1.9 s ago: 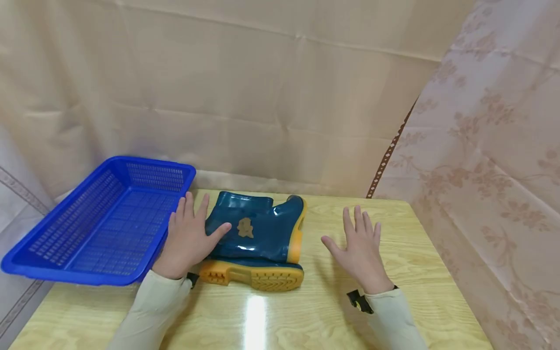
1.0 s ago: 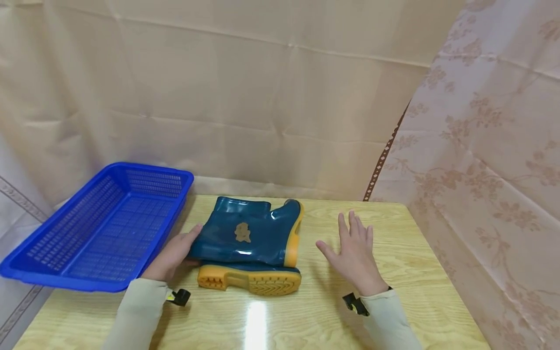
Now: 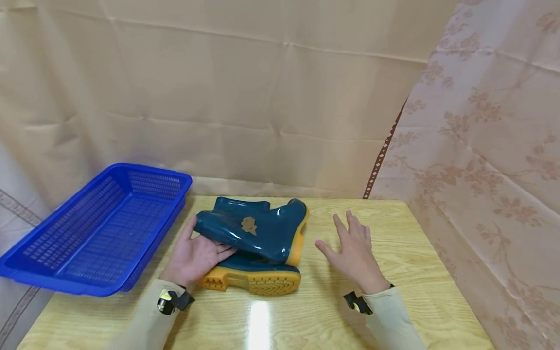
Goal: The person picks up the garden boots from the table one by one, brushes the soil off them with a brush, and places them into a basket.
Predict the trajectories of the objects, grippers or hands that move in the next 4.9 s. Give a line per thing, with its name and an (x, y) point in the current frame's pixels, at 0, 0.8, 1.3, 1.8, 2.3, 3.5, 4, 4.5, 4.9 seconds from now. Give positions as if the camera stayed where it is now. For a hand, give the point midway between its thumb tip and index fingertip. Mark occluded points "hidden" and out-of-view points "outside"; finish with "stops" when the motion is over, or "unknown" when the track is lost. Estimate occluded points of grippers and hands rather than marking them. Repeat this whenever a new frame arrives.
teal rubber boot with yellow sole: (258, 231) (268, 224) (284, 213) (292, 211) (284, 217) (284, 217) (282, 216) stops
pink cleaning brush: hidden hidden hidden hidden (363, 236) (362, 227) (310, 206) (303, 218) (299, 221)
flat brown soil patch: (248, 226) (263, 216) (286, 207) (296, 207) (287, 218) (287, 218) (285, 217) (280, 220) (278, 224)
left hand: (214, 217) (242, 214) (269, 195) (282, 184) (270, 212) (267, 206) stops
right hand: (326, 228) (328, 230) (336, 228) (339, 228) (356, 240) (367, 240) (322, 223) (316, 230) (310, 229)

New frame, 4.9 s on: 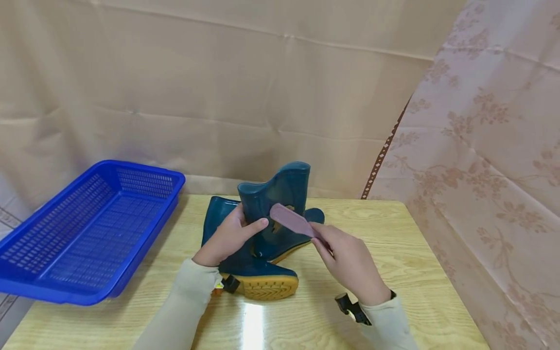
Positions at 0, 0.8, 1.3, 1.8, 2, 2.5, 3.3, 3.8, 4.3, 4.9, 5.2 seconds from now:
pink cleaning brush: (299, 225) (307, 227) (311, 220) (297, 225) (295, 229) (303, 232) (306, 229) (295, 237) (302, 233) (303, 236) (296, 236)
flat brown soil patch: (277, 227) (277, 221) (279, 220) (285, 211) stops

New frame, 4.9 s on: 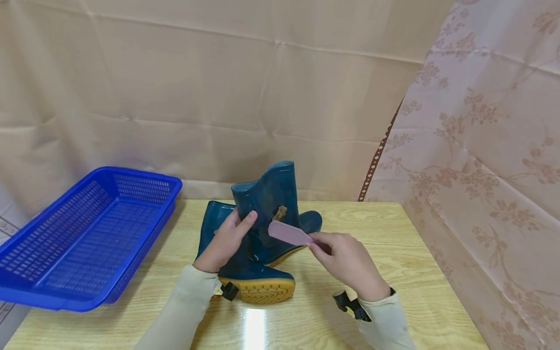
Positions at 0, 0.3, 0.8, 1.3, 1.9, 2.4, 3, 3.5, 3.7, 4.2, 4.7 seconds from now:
pink cleaning brush: (298, 237) (291, 237) (297, 235) (300, 237) (292, 238) (301, 239) (285, 244) (292, 235) (298, 233) (297, 226) (296, 234)
right hand: (308, 244) (303, 244) (307, 242) (308, 245) (303, 244) (313, 248) (298, 250) (305, 243) (310, 242) (310, 237) (308, 242)

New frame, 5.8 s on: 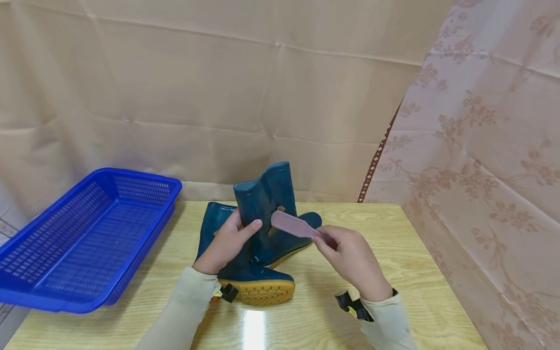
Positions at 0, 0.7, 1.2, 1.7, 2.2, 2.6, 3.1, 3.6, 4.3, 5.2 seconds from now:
flat brown soil patch: (279, 210) (280, 212) (278, 216) (279, 214) (280, 214) (300, 227) (292, 270) stops
right hand: (314, 241) (309, 243) (314, 243) (307, 245) (311, 248) (313, 248) (311, 241) (310, 251) (303, 241) (311, 246)

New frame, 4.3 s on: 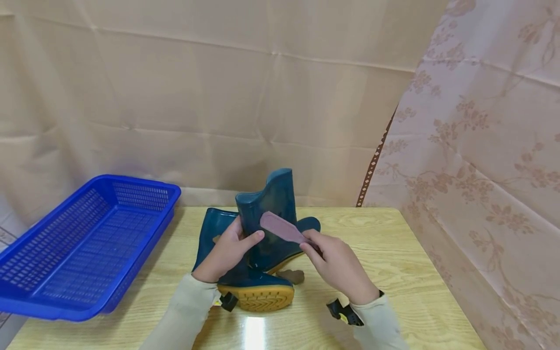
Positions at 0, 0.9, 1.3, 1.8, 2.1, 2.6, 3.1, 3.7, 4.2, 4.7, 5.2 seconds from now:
pink cleaning brush: (290, 232) (298, 237) (290, 234) (298, 241) (303, 235) (289, 235) (299, 239) (291, 232) (298, 240) (287, 237) (294, 243)
right hand: (301, 245) (310, 250) (301, 246) (307, 250) (312, 245) (300, 239) (309, 242) (301, 239) (309, 248) (299, 246) (307, 255)

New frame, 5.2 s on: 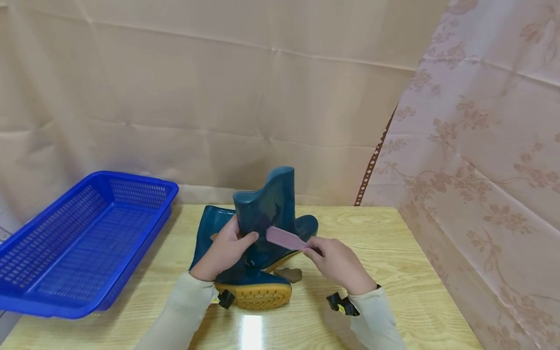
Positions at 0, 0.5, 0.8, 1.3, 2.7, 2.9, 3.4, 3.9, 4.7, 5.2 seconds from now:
teal rubber boot with yellow sole: (270, 223) (271, 223) (269, 223) (272, 223) (268, 220) (264, 212) (278, 221) (272, 226) (272, 227) (284, 201)
pink cleaning brush: (292, 242) (290, 232) (289, 236) (300, 236) (315, 217) (314, 219) (308, 221) (308, 223) (313, 221) (337, 201)
left hand: (258, 220) (259, 223) (258, 222) (260, 223) (255, 203) (249, 192) (282, 215) (265, 204) (276, 203) (277, 178)
right hand: (305, 254) (304, 246) (302, 248) (311, 250) (327, 236) (325, 237) (318, 237) (318, 238) (324, 235) (342, 219)

